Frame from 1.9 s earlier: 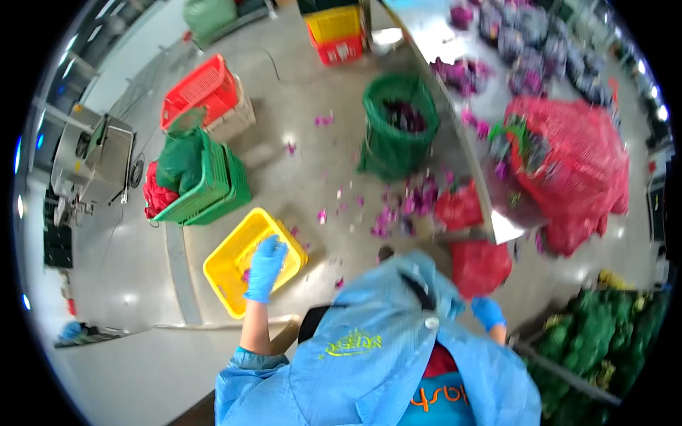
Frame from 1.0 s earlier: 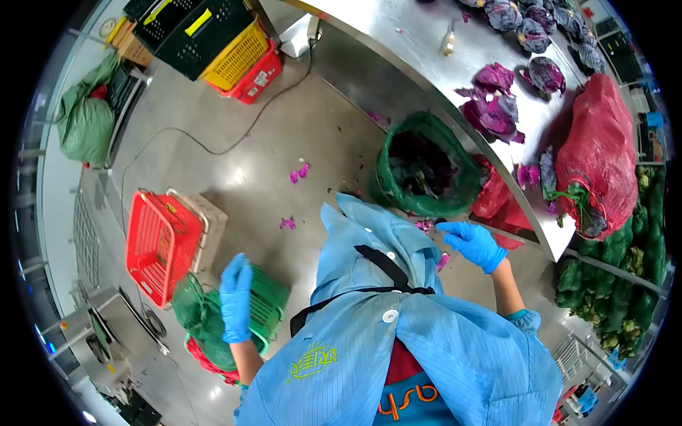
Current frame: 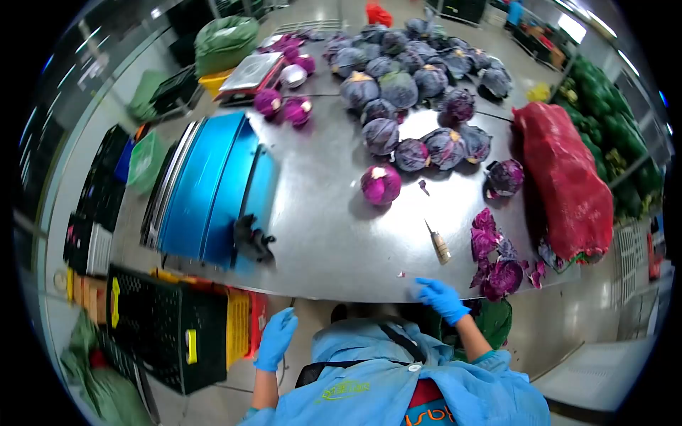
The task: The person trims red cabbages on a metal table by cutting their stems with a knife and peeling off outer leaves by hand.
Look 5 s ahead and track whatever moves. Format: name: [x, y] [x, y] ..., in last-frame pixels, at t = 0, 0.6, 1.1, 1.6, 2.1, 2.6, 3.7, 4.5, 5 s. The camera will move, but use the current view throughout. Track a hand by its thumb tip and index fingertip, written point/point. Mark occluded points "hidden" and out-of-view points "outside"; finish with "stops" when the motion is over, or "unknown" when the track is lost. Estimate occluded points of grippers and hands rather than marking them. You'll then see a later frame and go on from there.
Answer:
peeled red cabbage: [380, 184] [380, 184] [380, 184] [382, 174] [423, 220] stops
curved knife with wooden handle: [437, 243] [437, 243] [431, 224] [462, 231] [483, 232] [483, 290] [427, 227] [431, 220] [433, 231]
left hand: [296, 326]/[293, 317] [335, 326]/[336, 325] [383, 205]/[378, 196] [388, 190]/[372, 152] [429, 240]/[420, 191] [439, 246]/[426, 200] [445, 242]/[436, 211] [446, 240]/[428, 205] [440, 239]/[422, 200]
right hand: [423, 291]/[418, 283] [456, 267]/[453, 259] [438, 243]/[445, 231] [459, 240]/[460, 241] [483, 245]/[488, 234] [484, 287]/[488, 284] [438, 232]/[434, 244] [439, 229]/[441, 243] [444, 232]/[444, 245]

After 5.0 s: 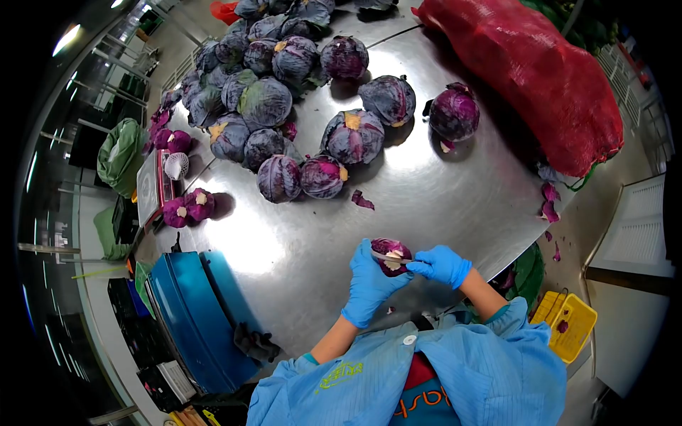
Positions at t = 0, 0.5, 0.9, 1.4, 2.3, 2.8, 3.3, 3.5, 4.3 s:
peeled red cabbage: [389, 259] [387, 255] [386, 257] [393, 258] [373, 262] [381, 259] [381, 269] [384, 265] [371, 272]
curved knife with wooden handle: [400, 260] [389, 250] [393, 244] [388, 236] [459, 238] [411, 254] [439, 217] [403, 234] hidden
left hand: [410, 274]/[367, 242] [410, 268]/[380, 243] [410, 272]/[375, 244] [411, 275]/[370, 238] [391, 281]/[357, 243] [400, 273]/[367, 247] [392, 293]/[363, 246] [396, 287]/[367, 241] [381, 284]/[362, 244]
right hand: [408, 268]/[419, 270] [397, 259]/[413, 267] [399, 258]/[409, 263] [399, 253]/[403, 243] [464, 236]/[471, 234] [397, 263]/[403, 248] [434, 237]/[441, 221] [393, 255]/[397, 251] [431, 235]/[434, 232]

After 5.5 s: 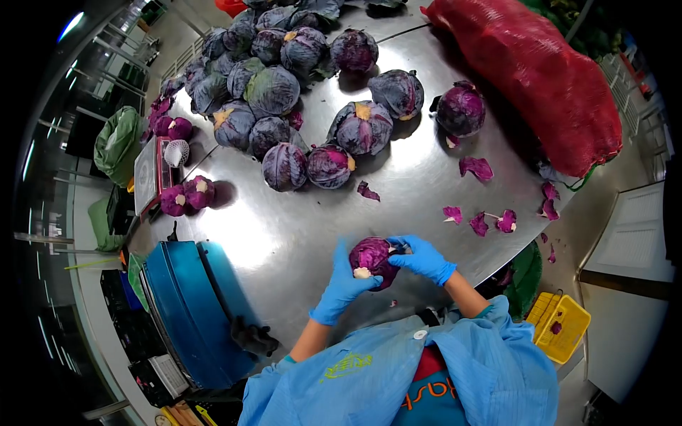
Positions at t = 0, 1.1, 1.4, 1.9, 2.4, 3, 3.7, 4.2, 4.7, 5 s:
peeled red cabbage: [373, 263] [373, 267] [364, 273] [352, 260] [357, 263] [371, 269] [358, 271] [363, 263] [337, 261] [343, 260]
curved knife with wooden handle: [401, 248] [411, 248] [414, 228] [396, 242] [394, 244] [400, 244] [404, 224] [469, 201] [400, 223] [394, 253]
large crinkled cabbage leaf: hidden hidden hidden hidden hidden hidden [389, 242] [444, 211] [433, 184] [433, 184]
left hand: [379, 278]/[354, 239] [379, 267]/[352, 260] [344, 275]/[356, 258] [337, 280]/[348, 252] [345, 284]/[343, 253] [380, 269]/[356, 251] [343, 275]/[351, 257] [340, 280]/[352, 250] [297, 273]/[338, 246] [316, 267]/[337, 245]
right hand: [392, 256]/[394, 239] [398, 255]/[399, 249] [407, 247]/[405, 244] [384, 259]/[388, 254] [397, 258]/[401, 251] [384, 263]/[391, 247] [394, 237]/[394, 241] [458, 204]/[454, 210] [383, 246]/[382, 240] [378, 258]/[381, 257]

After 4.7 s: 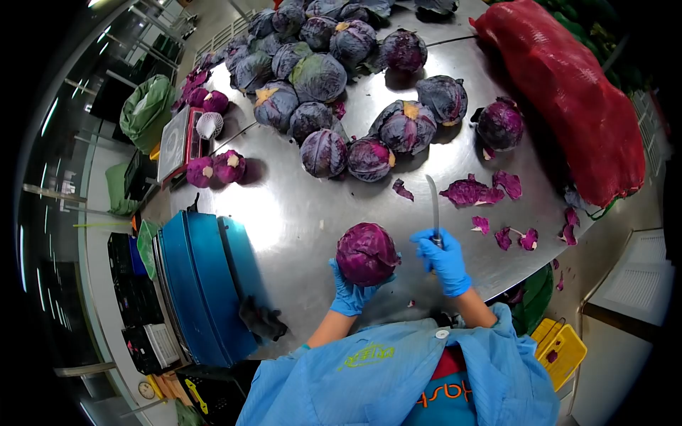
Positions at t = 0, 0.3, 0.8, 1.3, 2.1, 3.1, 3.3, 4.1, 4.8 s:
peeled red cabbage: [367, 253] [374, 253] [410, 262] [411, 261] [411, 258] [408, 262] [410, 263] [395, 263] [398, 265]
curved knife with wooden handle: [436, 224] [425, 253] [423, 268] [420, 266] [413, 254] [409, 250] [417, 245] [419, 253] [438, 238]
left hand: [327, 259]/[369, 239] [348, 256]/[368, 238] [424, 279]/[398, 243] [424, 282]/[395, 241] [430, 276]/[396, 239] [427, 267]/[413, 245] [425, 264]/[413, 243] [408, 282]/[378, 231] [407, 285]/[382, 236]
right hand: [417, 244]/[416, 238] [409, 255]/[411, 255] [428, 279]/[436, 281] [426, 274]/[432, 279] [423, 269]/[426, 263] [418, 264]/[422, 255] [420, 263]/[423, 254] [399, 268]/[410, 248] [427, 255]/[436, 245]

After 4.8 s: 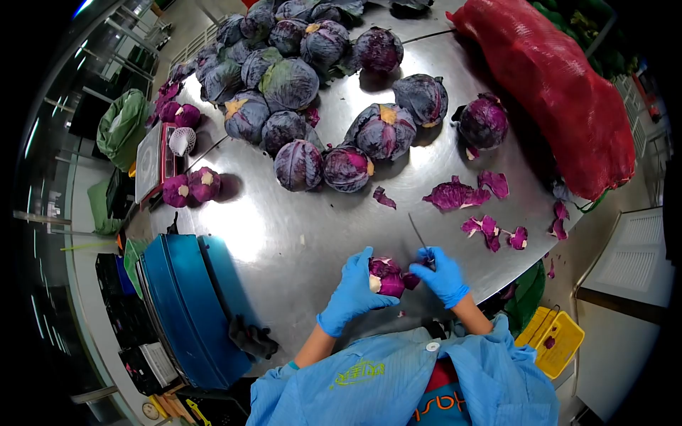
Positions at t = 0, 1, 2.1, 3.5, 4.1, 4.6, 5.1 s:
peeled red cabbage: [384, 279] [392, 281] [364, 282] [401, 263] [389, 270] [395, 274] [396, 275]
curved knife with wooden handle: [424, 247] [396, 257] hidden [412, 271] [428, 236] [427, 240] [425, 244]
broad purple cabbage leaf: hidden hidden [426, 256] [452, 198] stops
left hand: [395, 299]/[365, 249] [405, 297]/[377, 255] [347, 281]/[356, 264] [415, 275]/[391, 243] [404, 289]/[376, 252] [411, 289]/[386, 262] [412, 290]/[387, 263]
right hand: [414, 265]/[423, 254] [400, 275]/[400, 261] [445, 233]/[444, 227] [418, 283]/[429, 283] [434, 242]/[430, 264] [423, 267]/[423, 276] [439, 248]/[435, 263]

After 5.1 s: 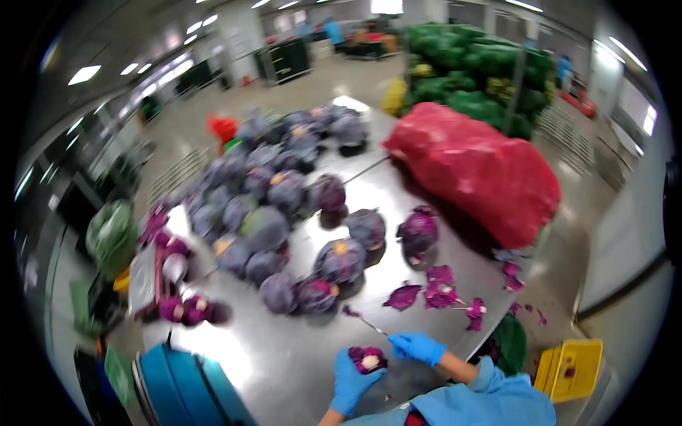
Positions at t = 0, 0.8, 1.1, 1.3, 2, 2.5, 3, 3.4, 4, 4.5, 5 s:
peeled red cabbage: [367, 362] [366, 359] [363, 356] [363, 356] [367, 352] [367, 354] [364, 357] [357, 352] [356, 353] [357, 358] [350, 355]
curved knife with wooden handle: [384, 333] [381, 343] [372, 357] [371, 357] [370, 348] [384, 330] [405, 289] [385, 344] [412, 327] [403, 318] [376, 339]
left hand: [384, 370]/[357, 355] [381, 366]/[357, 351] [379, 365]/[353, 349] [379, 366]/[351, 346] [383, 362]/[353, 342] [381, 363]/[352, 344] [375, 370]/[346, 340] [371, 360]/[358, 345] [367, 356]/[355, 343] [367, 365]/[349, 345] [360, 354]/[342, 344]
right hand: [395, 332]/[397, 346] [387, 349]/[398, 357] [377, 363]/[392, 363] [378, 363]/[389, 362] [374, 353]/[390, 355] [381, 343]/[384, 342] [396, 308]/[402, 304] [371, 359]/[372, 345] [399, 338]/[401, 329] [393, 327]/[394, 316] [365, 357]/[370, 349]

